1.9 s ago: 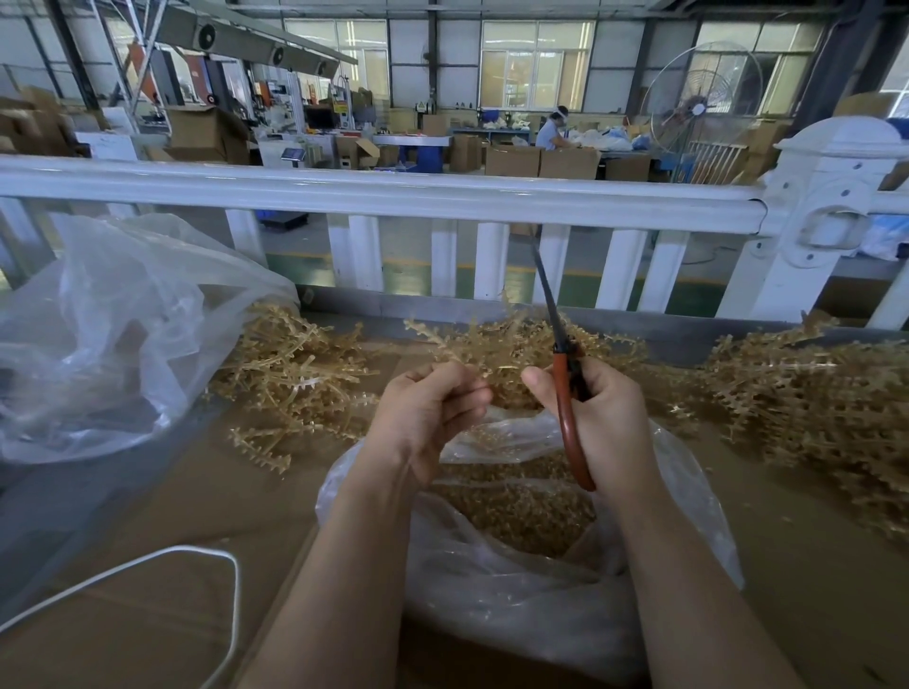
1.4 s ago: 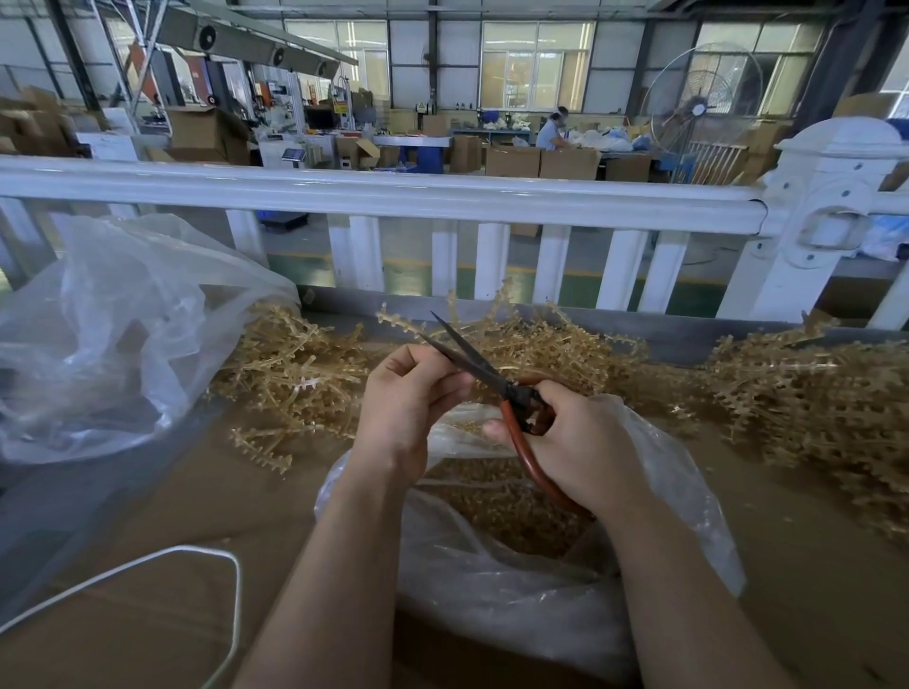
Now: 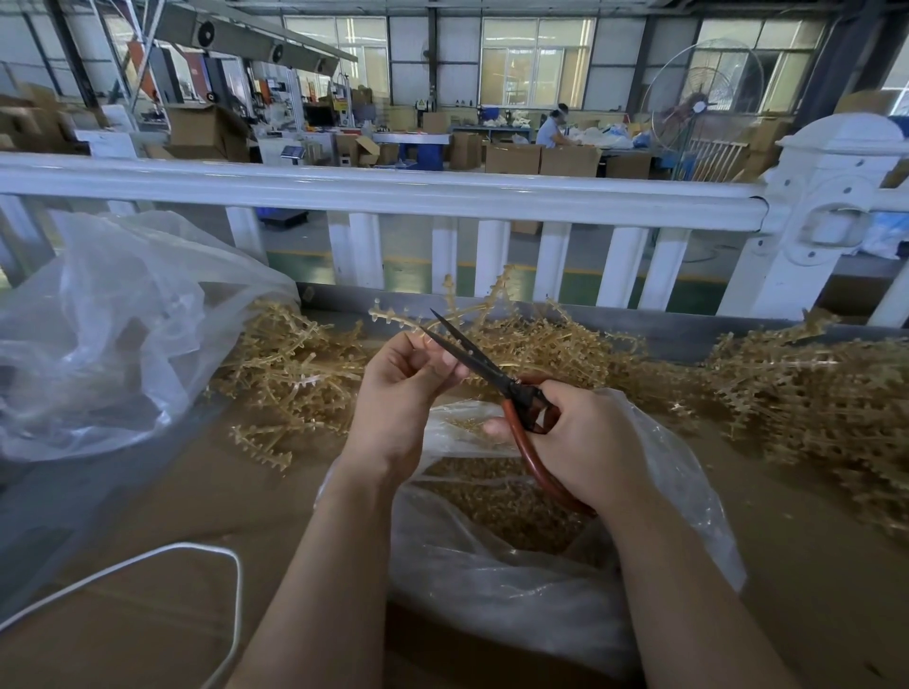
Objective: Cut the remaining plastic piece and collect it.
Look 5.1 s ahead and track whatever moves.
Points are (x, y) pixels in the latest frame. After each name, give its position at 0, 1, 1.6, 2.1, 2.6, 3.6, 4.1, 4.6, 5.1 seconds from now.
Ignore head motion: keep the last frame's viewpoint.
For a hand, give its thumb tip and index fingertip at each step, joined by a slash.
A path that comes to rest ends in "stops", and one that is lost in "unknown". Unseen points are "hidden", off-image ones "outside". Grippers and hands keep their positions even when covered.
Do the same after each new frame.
left hand: (451, 359)/(446, 356) (457, 366)/(461, 365) (458, 366)/(432, 348) (455, 362)/(433, 340) (464, 367)/(442, 341) (454, 354)/(453, 347) (455, 357)/(459, 356) (460, 363)/(461, 366) (459, 357)/(463, 357)
right hand: (478, 424)/(519, 425) (489, 417)/(514, 400) (481, 423)/(521, 417) (489, 415)/(521, 411) (489, 413)/(523, 410) (488, 413)/(546, 428) (488, 417)/(532, 429) (490, 420)/(537, 425) (493, 416)/(529, 416)

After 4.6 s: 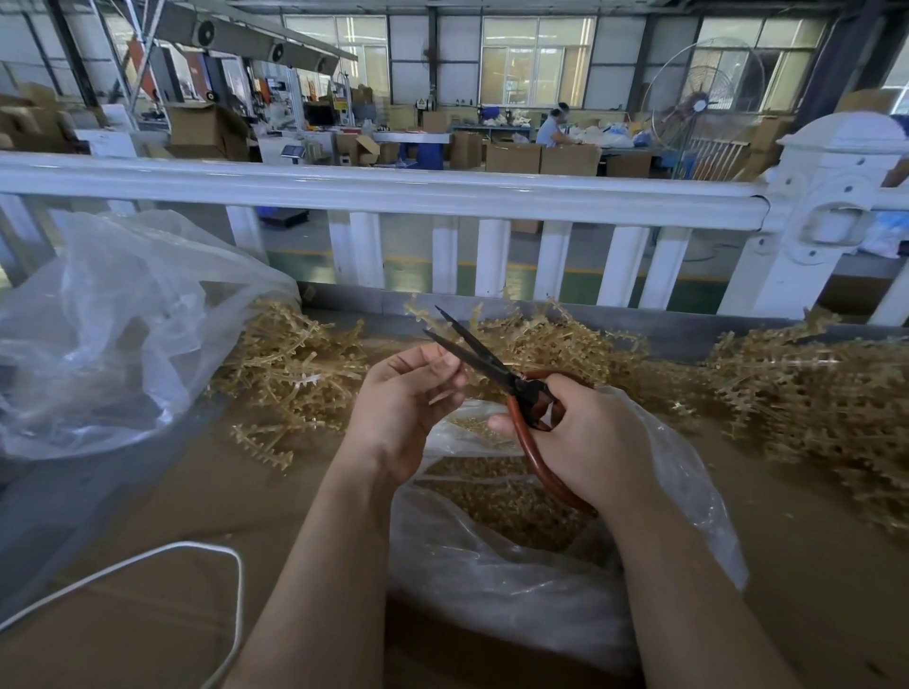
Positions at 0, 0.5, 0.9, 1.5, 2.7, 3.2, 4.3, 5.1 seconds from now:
red-handled scissors: (517, 385) (517, 383) (518, 383) (517, 382) (532, 369) (526, 373) (520, 384) (519, 386)
gold plastic sprig: (457, 338) (456, 338) (457, 338) (464, 353) (496, 393) (491, 391) (476, 366) (475, 377)
left hand: (462, 362)/(462, 365) (460, 356)/(464, 356) (455, 356)/(459, 355) (468, 367)/(470, 372) (502, 390)/(499, 384) (486, 368)/(485, 374) (453, 356)/(469, 363) (455, 365)/(463, 369)
right hand: (492, 419)/(538, 424) (494, 415)/(530, 415) (490, 415)/(542, 429) (490, 408)/(540, 420) (505, 392)/(516, 403) (505, 394)/(518, 403) (490, 411)/(528, 405) (490, 414)/(522, 402)

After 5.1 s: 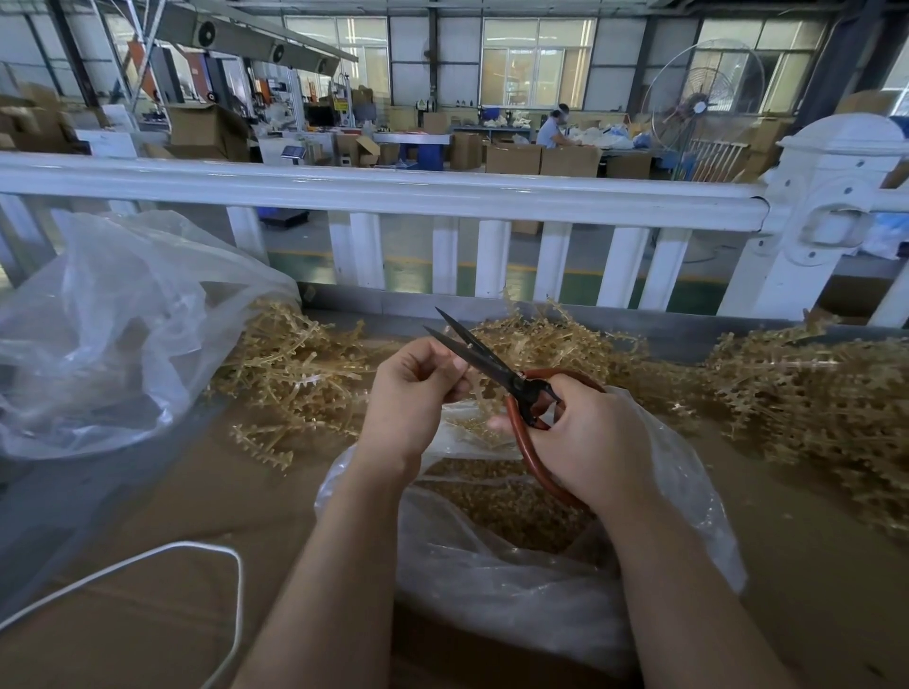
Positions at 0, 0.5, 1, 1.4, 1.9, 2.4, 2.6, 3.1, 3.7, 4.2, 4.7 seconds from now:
red-handled scissors: (520, 386) (520, 385) (520, 385) (518, 384) (521, 387) (520, 387) (546, 369) (560, 361) stops
gold plastic sprig: (476, 376) (476, 380) (470, 385) (473, 386) (473, 384) (471, 381) (462, 381) (448, 361) (326, 354) hidden hidden
left hand: (456, 365)/(464, 369) (463, 364)/(469, 368) (446, 352)/(458, 357) (453, 361)/(477, 356) (457, 358)/(478, 361) (452, 349)/(463, 356) (431, 333)/(438, 332) (413, 325)/(418, 324) (288, 375)/(299, 369) (371, 322)/(380, 340) (496, 414)/(524, 381)
right hand: (491, 413)/(523, 402) (490, 415)/(526, 412) (495, 411)/(523, 404) (499, 409)/(525, 407) (512, 405)/(530, 423) (510, 408)/(533, 425) (527, 386)/(539, 403) (537, 375)/(546, 399) (536, 372)/(547, 396) (535, 372)/(550, 403) (535, 375)/(555, 412)

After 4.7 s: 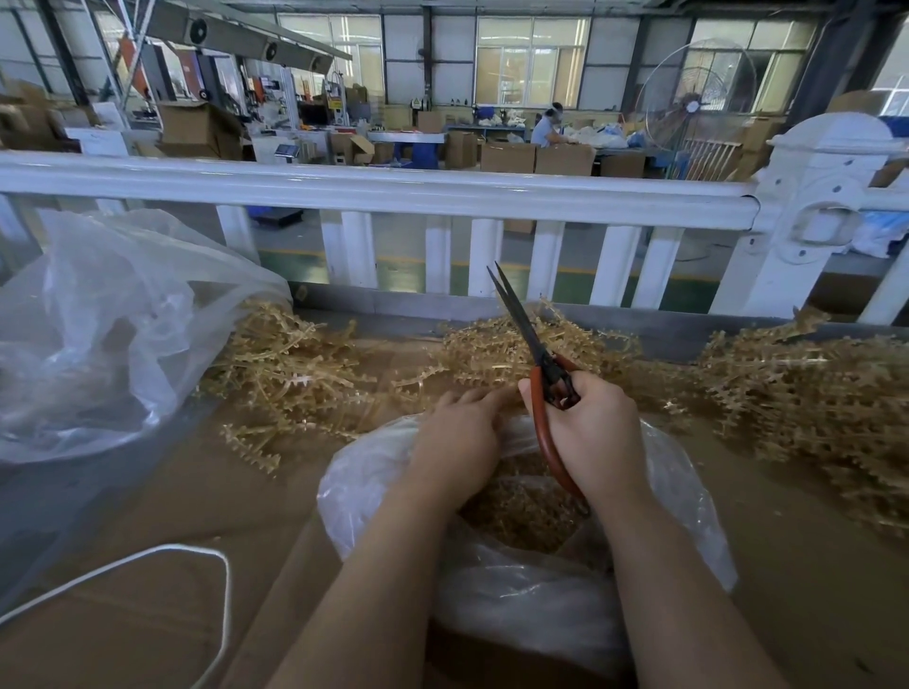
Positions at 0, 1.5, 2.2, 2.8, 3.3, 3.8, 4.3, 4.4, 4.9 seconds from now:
red-handled scissors: (544, 365) (543, 368) (623, 331) (590, 339) (580, 344) (585, 337) (573, 340) (570, 340) (567, 347)
gold plastic sprig: hidden (484, 368) (555, 378) (522, 367) (510, 377) (519, 359) (507, 362) (512, 365) (503, 367)
left hand: (486, 415)/(514, 381) (457, 356)/(466, 353) (518, 375)/(529, 376) (507, 360)/(505, 363) (492, 374)/(497, 381) (505, 353)/(504, 348) (538, 394)/(504, 344) (537, 411)/(511, 354) (512, 380)/(509, 391)
right hand: (525, 376)/(544, 412) (524, 376)/(540, 409) (609, 323)/(583, 358) (538, 364)/(544, 372) (528, 367)/(533, 376) (547, 345)/(531, 368) (527, 363)/(529, 375) (524, 365)/(526, 376) (522, 369)/(523, 381)

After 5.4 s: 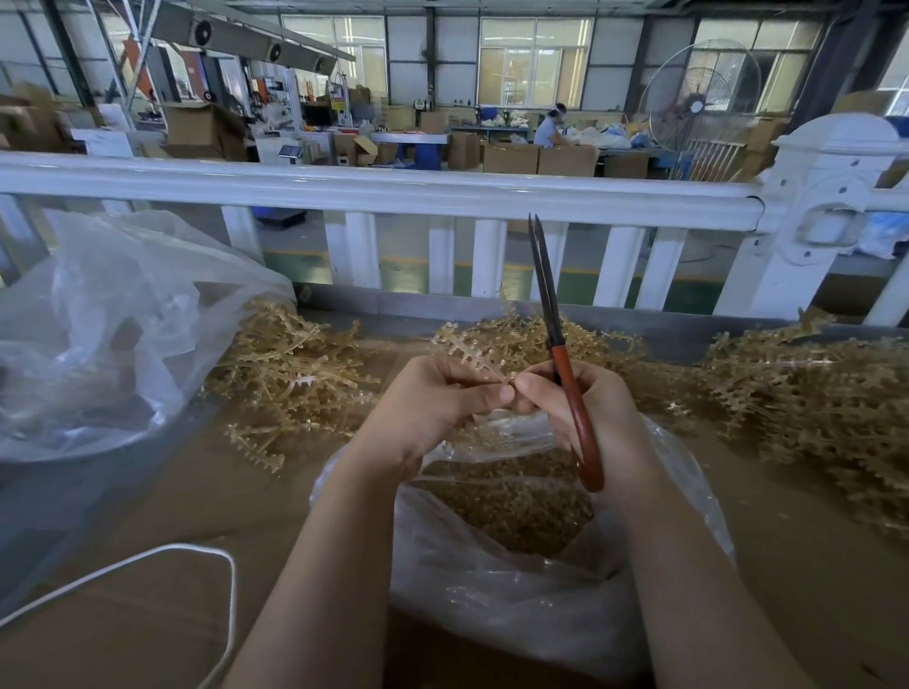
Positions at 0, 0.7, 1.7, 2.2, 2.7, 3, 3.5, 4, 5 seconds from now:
red-handled scissors: (558, 349) (515, 394) (514, 392) stops
gold plastic sprig: (483, 362) (432, 343) (430, 342) (435, 341) (437, 343) (434, 341) (436, 341) (446, 346) (447, 345)
left hand: (520, 393)/(515, 396) (447, 365)/(455, 373) (458, 357)/(458, 374) (460, 368)/(461, 380) (468, 372)/(459, 382) (454, 352)/(466, 359) (452, 354)/(464, 361) (467, 368)/(476, 365) (462, 367)/(473, 373)
right hand: (512, 373)/(517, 385) (479, 426)/(518, 414) (477, 429)/(509, 411) (477, 428)/(514, 406) (476, 429)/(519, 423) (480, 425)/(522, 427) (477, 426)/(520, 424) (484, 423)/(511, 396) (485, 416)/(508, 389)

